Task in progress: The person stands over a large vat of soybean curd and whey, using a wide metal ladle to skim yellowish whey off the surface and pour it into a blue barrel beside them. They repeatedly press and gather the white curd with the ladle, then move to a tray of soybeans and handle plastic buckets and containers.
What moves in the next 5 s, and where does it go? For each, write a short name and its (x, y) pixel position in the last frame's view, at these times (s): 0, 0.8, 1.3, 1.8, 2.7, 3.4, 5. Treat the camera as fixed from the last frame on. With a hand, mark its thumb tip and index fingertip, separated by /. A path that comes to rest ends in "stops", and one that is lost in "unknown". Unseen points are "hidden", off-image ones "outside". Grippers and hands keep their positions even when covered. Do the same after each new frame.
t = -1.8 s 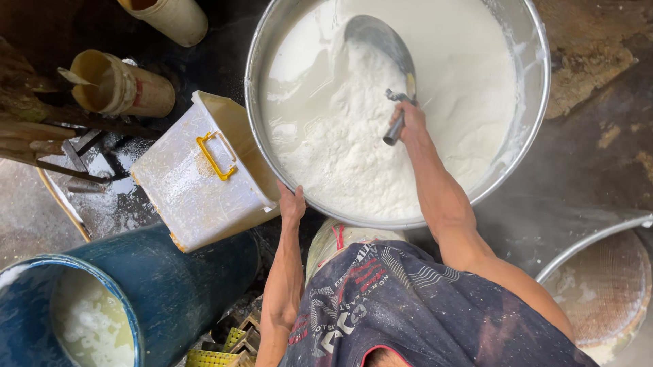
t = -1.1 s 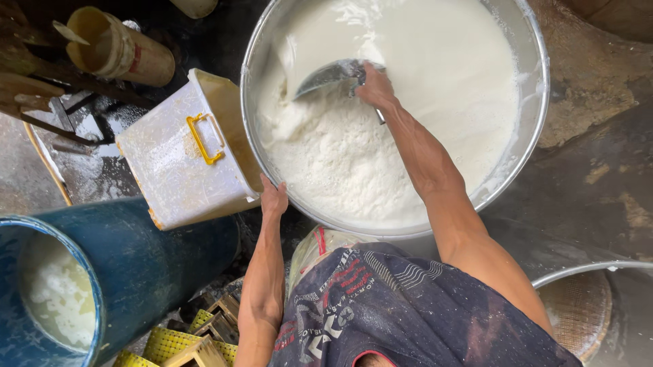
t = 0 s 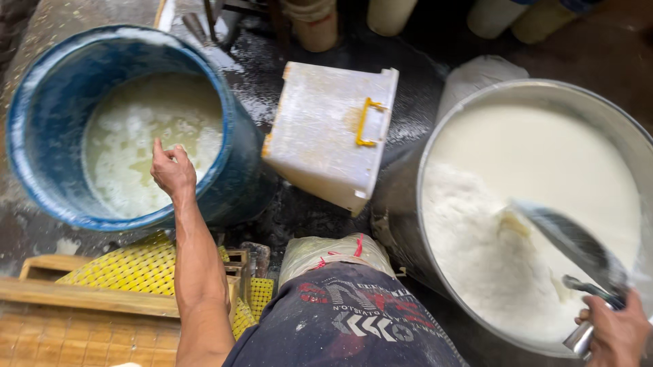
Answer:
wide metal ladle: (573, 250) (147, 82) (135, 119) (135, 160) (269, 110) (461, 191) hidden
left hand: (182, 145)/(159, 136) (175, 177)/(159, 181) (163, 185)/(144, 187) (155, 179)/(127, 189) (148, 180)/(113, 193) (305, 184)/(289, 169) (165, 160)/(135, 161)
right hand: (583, 294)/(602, 288) (215, 126)/(220, 128) (176, 125)/(183, 118) (181, 172)/(183, 170) (322, 145)/(326, 151) (457, 240)/(457, 244) unknown

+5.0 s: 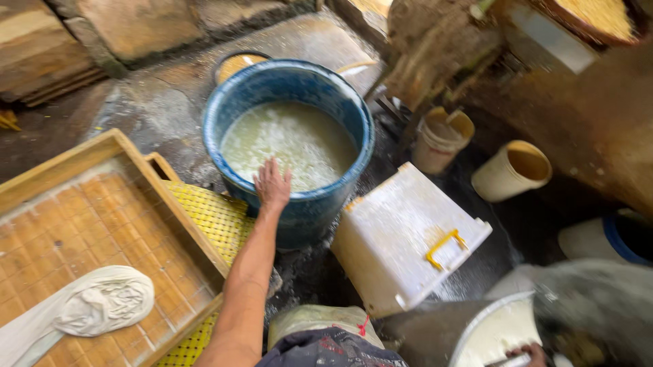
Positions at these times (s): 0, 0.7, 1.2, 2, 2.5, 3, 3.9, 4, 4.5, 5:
wide metal ladle: hidden (297, 106) (278, 150) (336, 148) (431, 271) outside outside outside outside outside
left hand: (291, 166)/(272, 152) (286, 172)/(265, 163) (280, 174)/(258, 166) (283, 173)/(254, 161) (278, 169)/(252, 156) (354, 254)/(338, 232) (441, 347)/(441, 310) (439, 347)/(442, 310) (440, 348)/(445, 312) (430, 337)/(434, 302)

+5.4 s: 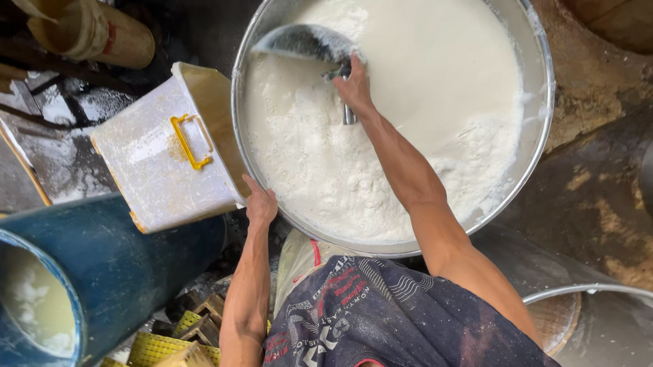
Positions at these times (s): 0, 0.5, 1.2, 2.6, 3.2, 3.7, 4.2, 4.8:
wide metal ladle: (311, 45) (371, 105) (455, 164) (352, 93) (455, 155) (433, 125) (375, 31) (333, 86)
left hand: (271, 189)/(240, 174) (277, 185)/(244, 166) (278, 183)/(246, 163) (273, 183)/(241, 166) (277, 180)/(244, 160) (276, 181)/(244, 163) (272, 181)/(240, 166) (274, 183)/(244, 170)
right hand: (331, 67)/(355, 28) (386, 128)/(405, 91) (442, 210)/(460, 202) (365, 111)/(381, 70) (453, 189)/(478, 172) (421, 172)/(421, 177) (379, 80)/(384, 75) (347, 101)/(363, 60)

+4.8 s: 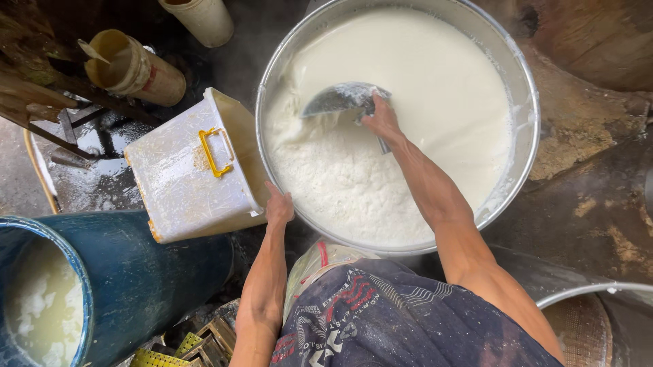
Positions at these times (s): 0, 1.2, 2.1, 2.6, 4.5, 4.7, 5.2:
wide metal ladle: (347, 101) (428, 141) (319, 99) (356, 164) hidden (454, 162) (463, 211)
left hand: (290, 192)/(262, 180) (296, 186)/(268, 172) (291, 188)/(265, 177) (296, 193)/(274, 181) (308, 279)/(292, 274) (306, 298)/(289, 295) (302, 322)/(289, 319)
right hand: (359, 113)/(373, 79) (422, 184)/(434, 179) (343, 127)/(360, 99) (374, 189)/(390, 160) unknown

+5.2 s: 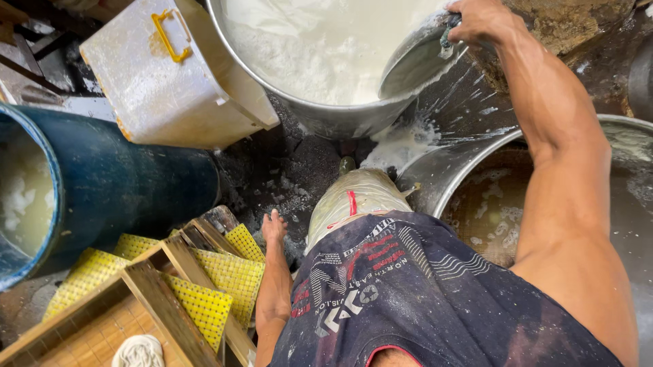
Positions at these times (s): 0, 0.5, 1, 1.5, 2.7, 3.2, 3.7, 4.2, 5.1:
wide metal ladle: (420, 56) (412, 47) (401, 34) outside (392, 74) (424, 70) (490, 155) (430, 186) (432, 180)
left hand: (275, 204)/(264, 207) (298, 261)/(291, 266) (291, 233)/(294, 241) (275, 223)/(276, 226) (274, 238)/(280, 243) (276, 258)/(275, 260) (279, 240)/(278, 244) (274, 243)/(272, 244) (271, 230)/(264, 230)

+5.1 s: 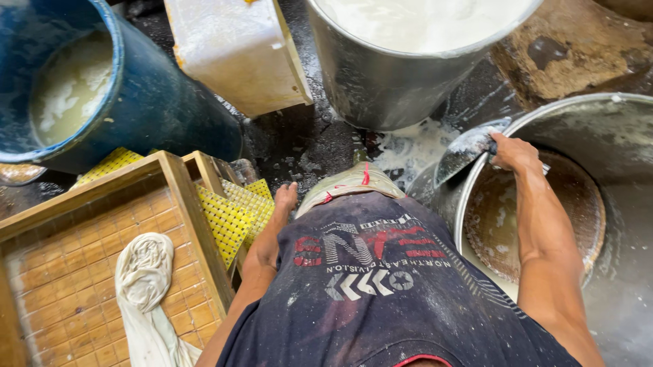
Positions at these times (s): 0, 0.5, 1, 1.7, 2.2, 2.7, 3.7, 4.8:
white plastic box with yellow handle: (237, 49) (237, 49) (237, 49) outside (228, 13) outside outside outside
left hand: (299, 176)/(289, 180) (298, 183)/(285, 186) (284, 160)/(271, 165) (222, 86)/(213, 95) (195, 45)/(183, 49) (188, 37)/(178, 44) outside outside
right hand: (494, 162)/(491, 131) (495, 164)/(493, 133) (490, 160)/(491, 141) (275, 33)/(284, 21) (259, 20)/(282, 25) outside/(267, 2) outside outside

